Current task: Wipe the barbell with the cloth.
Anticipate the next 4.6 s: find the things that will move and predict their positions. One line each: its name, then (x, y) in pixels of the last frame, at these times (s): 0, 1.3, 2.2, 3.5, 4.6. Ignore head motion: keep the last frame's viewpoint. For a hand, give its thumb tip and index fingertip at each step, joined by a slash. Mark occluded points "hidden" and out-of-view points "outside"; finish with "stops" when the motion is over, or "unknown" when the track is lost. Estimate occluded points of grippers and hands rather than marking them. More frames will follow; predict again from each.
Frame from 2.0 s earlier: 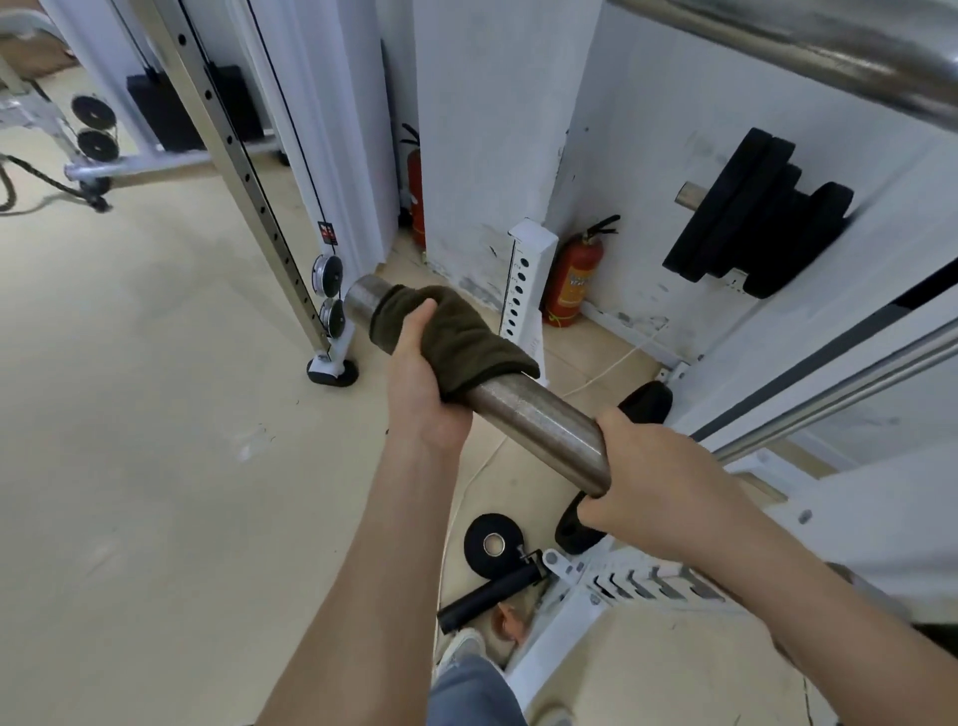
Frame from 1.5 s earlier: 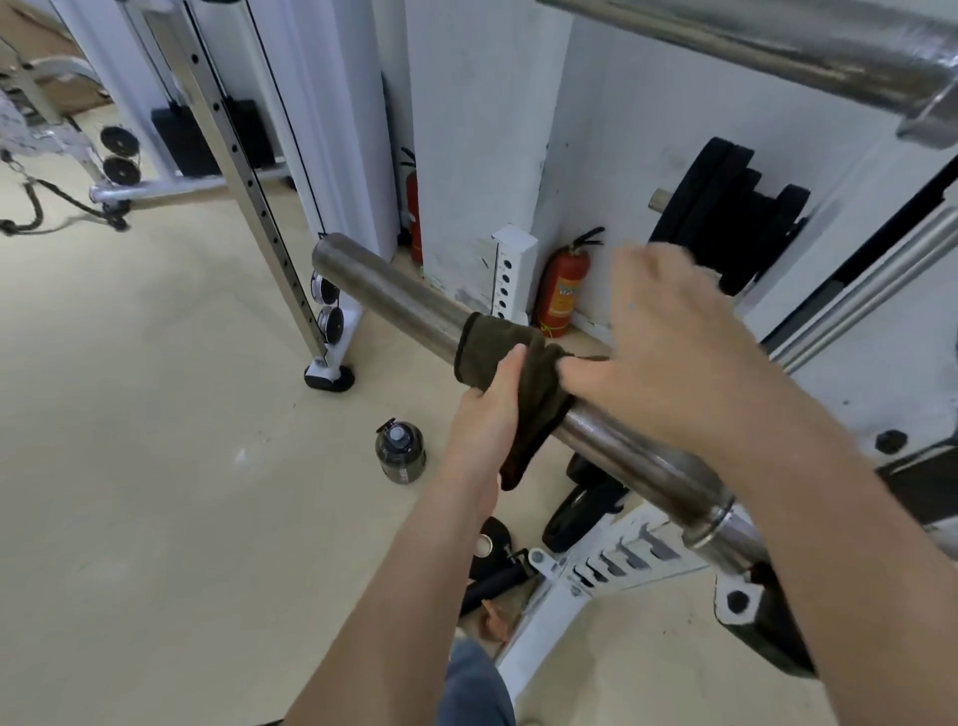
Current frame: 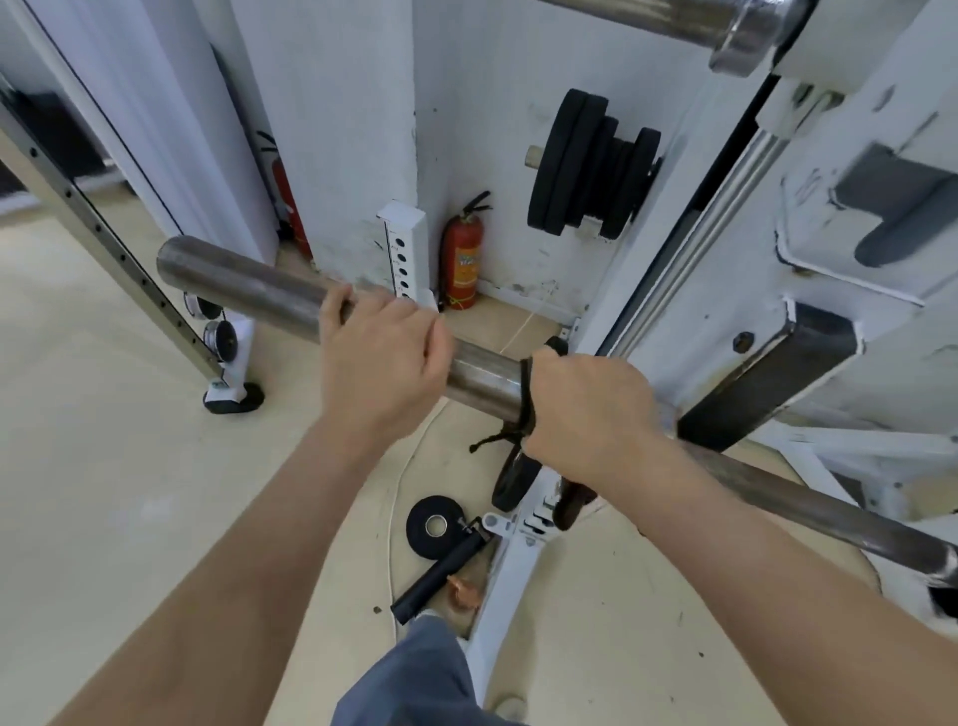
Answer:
dark olive and brown cloth: (533, 407) (633, 383) (647, 378) (735, 503) outside
left hand: (420, 314)/(411, 350) (538, 339)/(506, 356) (560, 336)/(524, 378) (599, 335)/(633, 328) outside
right hand: (539, 410)/(544, 384) (611, 459)/(616, 382) (616, 467)/(613, 385) (816, 522)/(777, 424) outside

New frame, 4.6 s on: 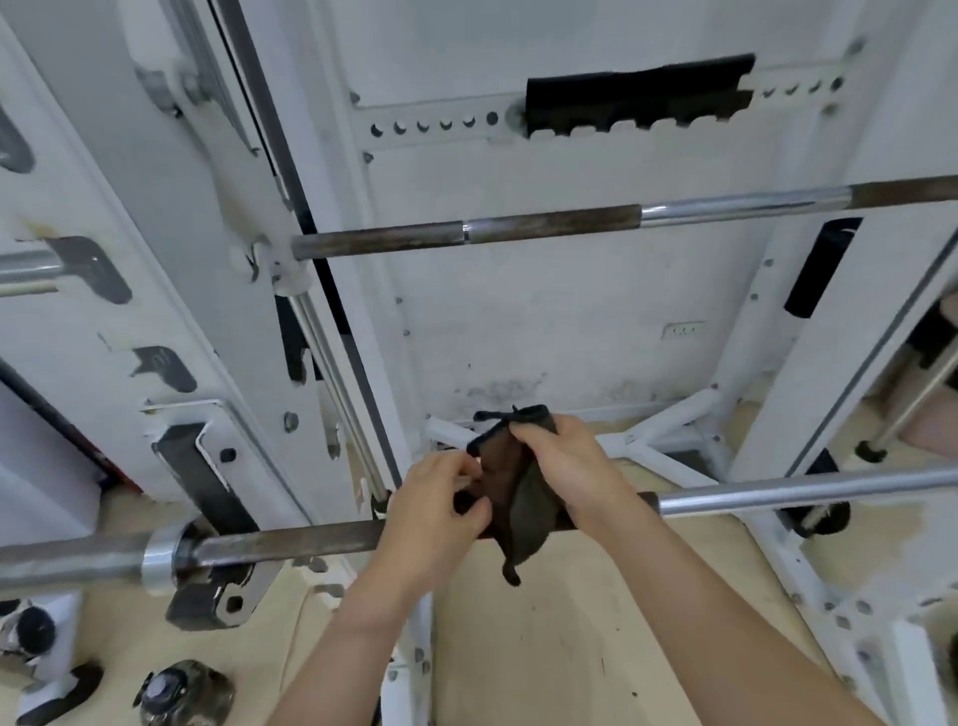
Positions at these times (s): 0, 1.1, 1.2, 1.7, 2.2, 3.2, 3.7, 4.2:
dark olive and brown cloth: (513, 482) (677, 317) (686, 311) (675, 210) (740, 210) (727, 248) (779, 239) (758, 235)
left hand: (486, 493)/(489, 472) (645, 222)/(636, 198) (626, 211)/(625, 198) (590, 212)/(593, 227) (606, 204)/(614, 196) (719, 200)/(710, 198) (746, 208)/(721, 202) (742, 194)/(730, 196)
right hand: (513, 425)/(504, 444) (707, 266)/(665, 279) (705, 267)/(670, 277) (618, 227)/(608, 193) (676, 249)/(693, 186) (757, 226)/(727, 211) (810, 214)/(772, 200) (769, 221)/(740, 206)

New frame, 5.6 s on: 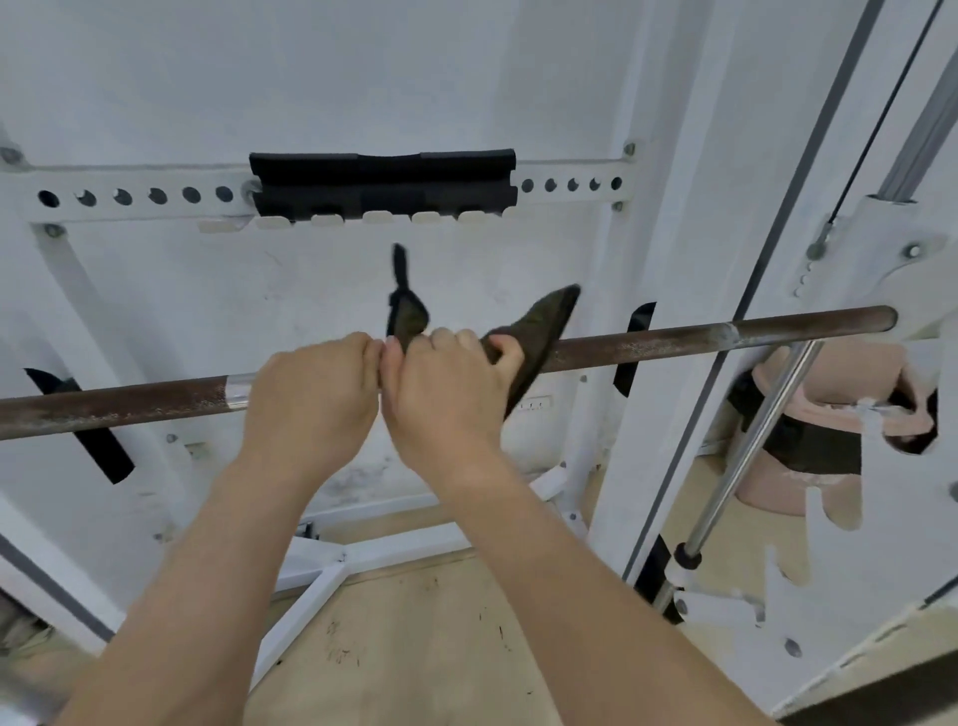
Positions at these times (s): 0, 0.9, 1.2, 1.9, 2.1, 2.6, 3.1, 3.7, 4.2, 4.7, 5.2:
dark olive and brown cloth: (501, 344) (493, 365) (277, 432) (392, 373) (477, 381) (541, 360) (629, 373) (643, 358) (798, 328) (785, 347) (776, 343)
left hand: (365, 334)/(359, 369) (380, 398)/(389, 353) (160, 454)/(168, 377) (401, 376)/(419, 326) (487, 389)/(460, 337) (519, 368)/(518, 354) (635, 351)/(625, 337) (645, 342)/(635, 336) (821, 312)/(829, 313) (787, 332)/(766, 326) (802, 319)/(805, 326)
right hand: (409, 332)/(419, 377) (474, 372)/(511, 345) (255, 395)/(268, 382) (401, 410)/(382, 371) (545, 366)/(525, 318) (656, 363)/(636, 309) (680, 351)/(648, 299) (710, 367)/(695, 307) (858, 360)/(855, 348) (870, 360)/(881, 342) (866, 341)/(850, 289)

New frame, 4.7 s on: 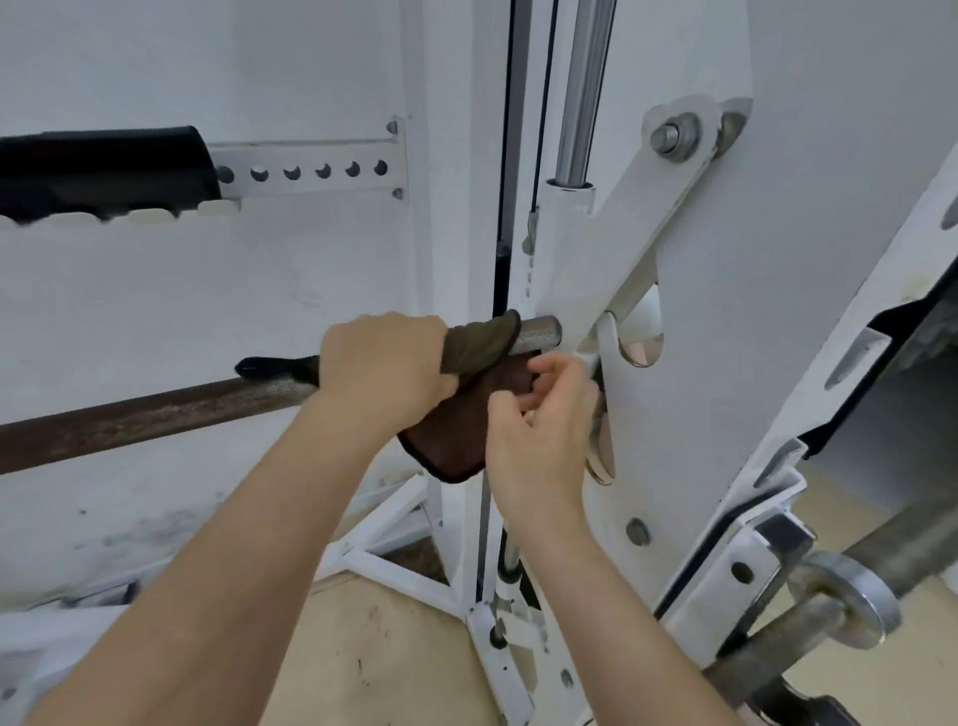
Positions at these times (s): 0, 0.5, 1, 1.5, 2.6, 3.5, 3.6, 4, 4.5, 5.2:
dark olive and brown cloth: (442, 377) (422, 375) (366, 378) (388, 382) (405, 384) (14, 463) (10, 465) outside outside outside
left hand: (443, 358)/(415, 354) (452, 341)/(452, 352) (387, 351)/(388, 356) (367, 409)/(367, 390) (247, 404)/(256, 384) outside outside outside outside outside
right hand: (502, 395)/(511, 372) (494, 371)/(486, 303) (443, 376)/(433, 295) (345, 344)/(317, 310) (315, 341)/(327, 374) outside/(65, 428) outside outside outside outside

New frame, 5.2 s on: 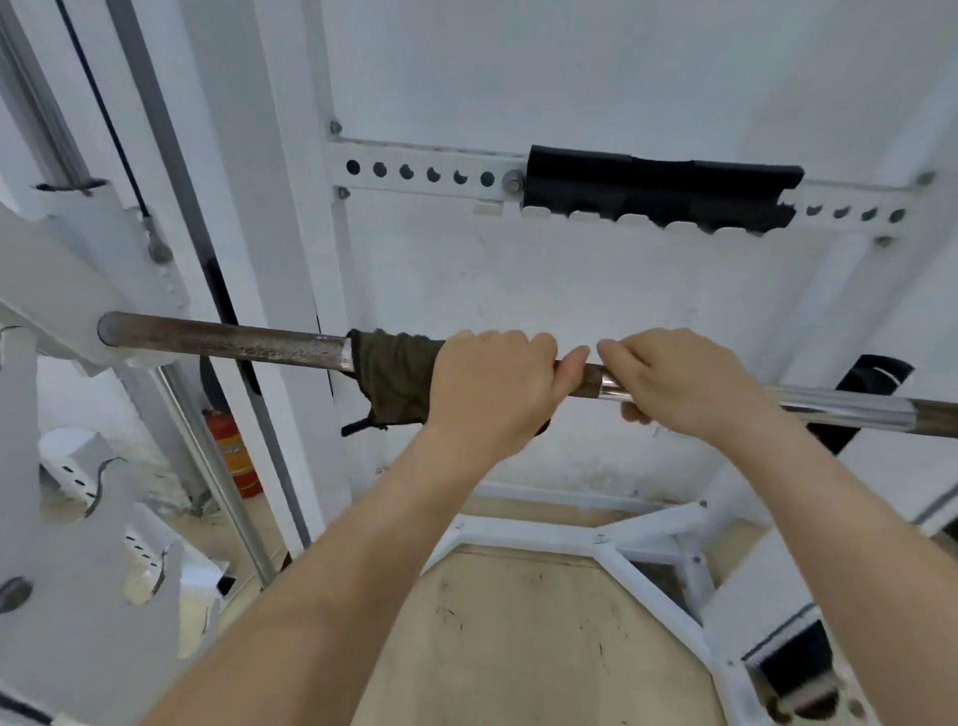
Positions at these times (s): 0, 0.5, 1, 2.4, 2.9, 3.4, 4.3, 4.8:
dark olive and brown cloth: (427, 379) (362, 388) (247, 376) (315, 404) (405, 366) (593, 415) outside outside
left hand: (573, 346)/(520, 375) (448, 324)/(439, 330) (232, 302)/(216, 349) (277, 348)/(292, 306) (347, 389)/(370, 331) (504, 413)/(529, 339) (763, 392)/(728, 399) (909, 428)/(903, 408)
right hand: (613, 348)/(631, 382) (487, 326)/(515, 367) (308, 317)/(334, 344) (299, 318)/(305, 295) (425, 363)/(425, 331) (567, 396)/(595, 385) outside outside

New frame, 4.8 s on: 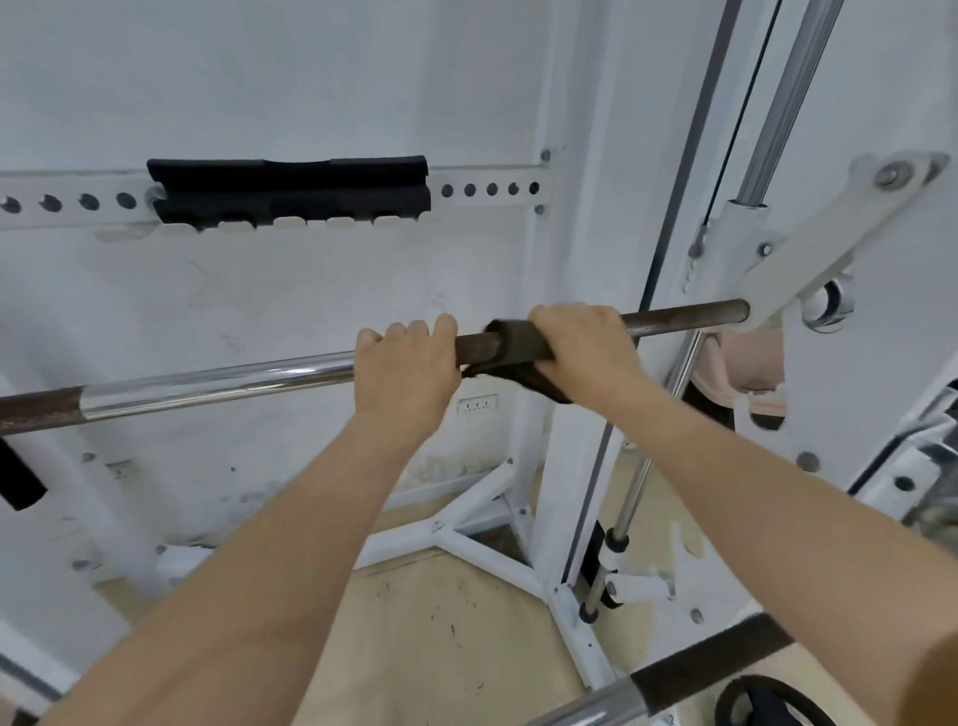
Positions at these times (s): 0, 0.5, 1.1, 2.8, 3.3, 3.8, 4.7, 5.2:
dark olive and brown cloth: (531, 353) (608, 336) (709, 321) (728, 306) (858, 461) outside (917, 312) (878, 281)
left hand: (444, 364)/(431, 350) (588, 341)/(584, 316) (681, 311)/(685, 311) (725, 323)/(715, 293) (857, 365)/(869, 368) outside (929, 313)/(894, 283) (904, 326)/(881, 276)
right hand: (540, 349)/(547, 338) (623, 350)/(606, 294) (713, 327)/(679, 307) (670, 353)/(662, 307) (877, 403)/(877, 419) outside (908, 315)/(883, 311) (865, 328)/(864, 287)

